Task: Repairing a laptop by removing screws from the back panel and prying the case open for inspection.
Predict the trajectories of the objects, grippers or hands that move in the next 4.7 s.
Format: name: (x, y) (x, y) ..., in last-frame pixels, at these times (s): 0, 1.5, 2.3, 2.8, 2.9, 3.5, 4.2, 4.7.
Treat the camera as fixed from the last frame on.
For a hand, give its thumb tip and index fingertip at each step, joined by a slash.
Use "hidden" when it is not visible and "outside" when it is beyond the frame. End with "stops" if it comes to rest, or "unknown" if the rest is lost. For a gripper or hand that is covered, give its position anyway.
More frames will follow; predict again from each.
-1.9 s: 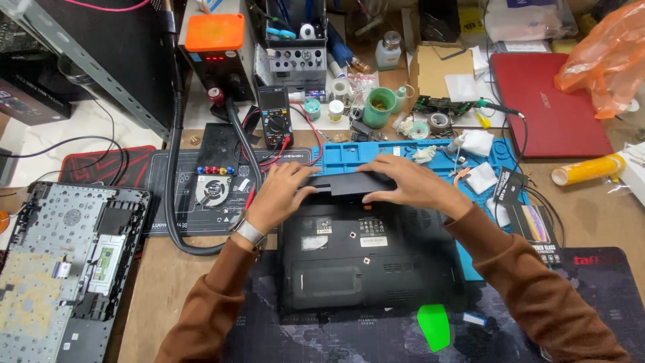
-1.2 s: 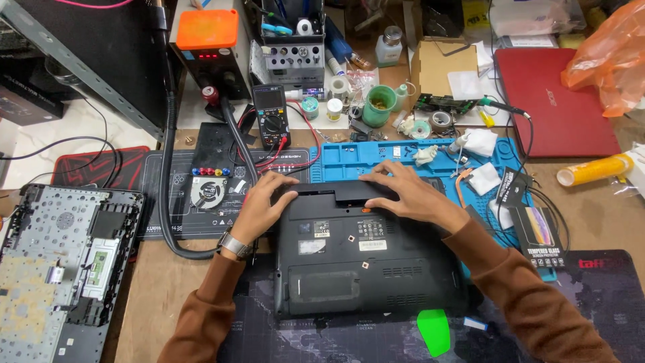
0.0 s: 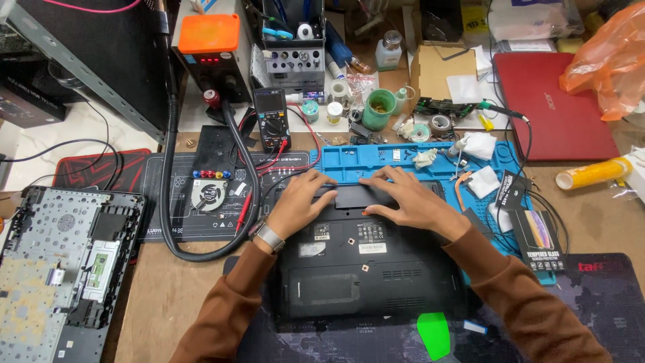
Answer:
black laptop battery: (349, 197) (370, 195) (372, 195) (373, 195) (372, 194) (350, 197) (339, 196) (340, 194)
left hand: (335, 193)/(336, 184) (363, 205)/(365, 184) (363, 205)/(364, 182) (365, 207)/(366, 185) (364, 206)/(366, 182) (312, 190)/(309, 187) (311, 190)/(309, 187) (317, 185)/(306, 188)
right hand: (366, 210)/(363, 185) (410, 188)/(405, 179) (413, 185)/(404, 177) (409, 188)/(404, 182) (410, 188)/(406, 181) (386, 193)/(387, 183) (345, 201)/(354, 186) (343, 188)/(355, 183)

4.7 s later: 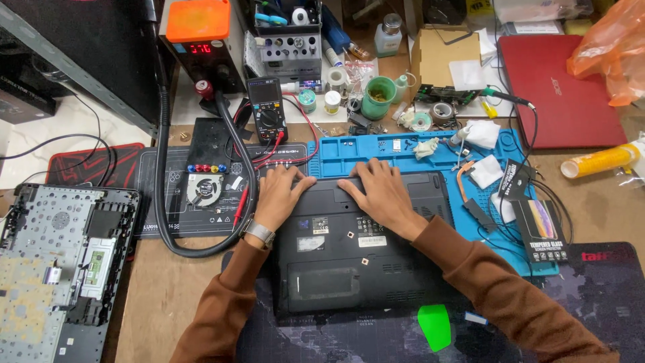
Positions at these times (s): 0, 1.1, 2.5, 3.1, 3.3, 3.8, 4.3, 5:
black Acer laptop: (367, 245) (368, 245) (345, 298) (367, 262) (382, 264) (421, 271) (406, 261) (378, 253)
black laptop battery: (339, 189) (366, 188) hidden hidden hidden hidden hidden hidden
left hand: (315, 180)/(304, 183) (367, 187)/(347, 180) outside/(271, 362) (296, 285)/(304, 249) (314, 277)/(316, 249) (356, 254)/(365, 256) (344, 232)/(330, 289) (388, 173)/(352, 105)
right hand: (341, 183)/(354, 177) (363, 331)/(339, 319) (416, 262)/(399, 267) (431, 249)/(417, 218) (448, 246)/(429, 224) (479, 254)/(462, 232) (452, 257)/(450, 210) (406, 259)/(387, 205)

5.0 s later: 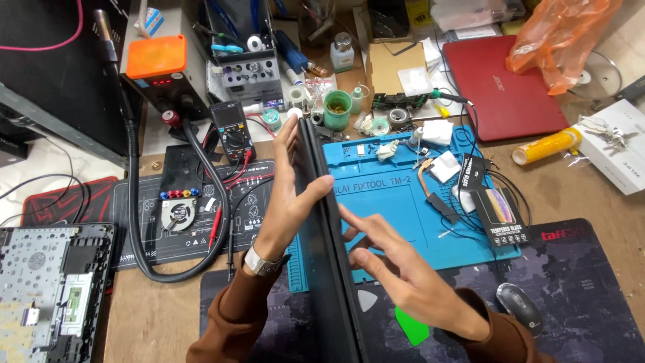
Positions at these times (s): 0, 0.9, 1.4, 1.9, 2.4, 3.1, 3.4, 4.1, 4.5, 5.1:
black Acer laptop: (324, 247) (341, 254) (339, 249) (334, 253) (338, 248) (344, 247) (336, 248) (320, 256) (317, 209) (309, 190)
small black plastic piece: hidden hidden hidden hidden hidden (415, 219) (422, 213) (443, 195) (457, 183) (443, 152)
black tempered glass package: (494, 204) (494, 204) (494, 204) (503, 205) (512, 206) stops
left hand: (329, 173)/(294, 115) (342, 178)/(337, 149) (341, 174)/(336, 150) (330, 139)/(335, 131) (337, 138)/(331, 120) (343, 135)/(335, 120) (321, 137)/(321, 121) (204, 167)/(196, 160) (185, 180)/(186, 178) (372, 169)/(362, 159)
right hand: (357, 250)/(337, 203) (457, 177)/(448, 170) (436, 179)/(439, 167) (465, 176)/(456, 170) (455, 178)/(457, 171) (418, 217)/(419, 228) (443, 340)/(430, 339) (472, 302)/(461, 312) (466, 190)/(453, 191) (455, 149)/(455, 147)

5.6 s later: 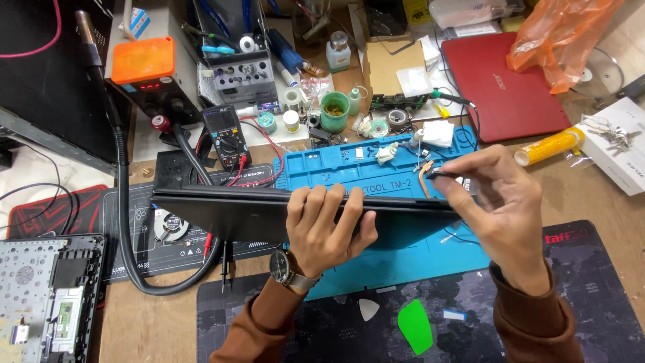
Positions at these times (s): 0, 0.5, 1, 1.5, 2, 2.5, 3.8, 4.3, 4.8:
black Acer laptop: (297, 212) (301, 207) (302, 207) (303, 208) (302, 210) (304, 210) (308, 201) (306, 207) (311, 216)
small black plastic piece: (435, 173) (420, 186) (421, 185) (423, 188) (419, 188) (419, 189) hidden hidden hidden
left hand: (374, 214)/(359, 196) (372, 198)/(357, 181) (372, 196)/(358, 181) (370, 197)/(356, 182) (370, 198)/(356, 183) (370, 197)/(356, 181) (410, 184)/(413, 164) (413, 199)/(412, 170) (359, 207)/(336, 176)
right hand: (436, 181)/(449, 171) (428, 193)/(426, 180) (436, 188)/(431, 179) (438, 189)/(437, 183) (438, 195)/(427, 183) (429, 216)/(426, 186) (420, 192)/(426, 171) (420, 189)/(425, 172) (428, 199)/(421, 181)

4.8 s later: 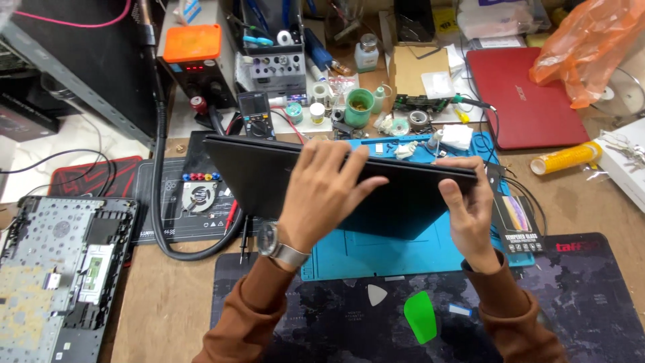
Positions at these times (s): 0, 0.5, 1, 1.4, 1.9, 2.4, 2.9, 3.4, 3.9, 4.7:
black Acer laptop: (338, 187) (339, 189) (334, 194) (338, 181) (436, 202) (567, 258) outside outside outside (628, 284)
black tempered glass package: (512, 212) (512, 212) (512, 212) (512, 212) (512, 212) (512, 212) (512, 212) (512, 212) (505, 234) (470, 233)
left hand: (383, 179)/(365, 150) (249, 153)/(234, 130) (259, 194)/(251, 186) (266, 173)/(260, 183) (345, 175)/(335, 177) (492, 189)/(455, 202) (545, 180)/(543, 192) (496, 208)/(533, 188) (501, 201)/(511, 198) (504, 212)/(518, 208)
right hand: (448, 179)/(442, 164) (455, 187)/(446, 172) (409, 206)/(415, 218) (418, 197)/(414, 206) (547, 253)/(520, 254) (640, 345)/(618, 318) outside outside outside outside

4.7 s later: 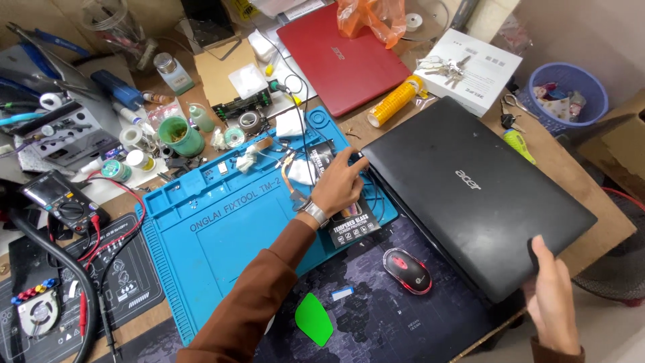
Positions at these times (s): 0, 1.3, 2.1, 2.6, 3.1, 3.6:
bunch of keys: (446, 69) (446, 69) (375, 75) (362, 79) stops
white Relife box: (469, 71) (469, 71) (469, 71) (469, 68) (471, 69) (496, 40)
left hand: (356, 178)/(364, 168) (363, 180)/(374, 154) (368, 153)/(372, 142) (370, 154)/(377, 137) stops
right hand: (538, 238)/(526, 232) (466, 94)/(474, 76) (376, 65)/(378, 59) (446, 95)/(471, 73) (478, 105)/(499, 74) (521, 43)/(540, 36)

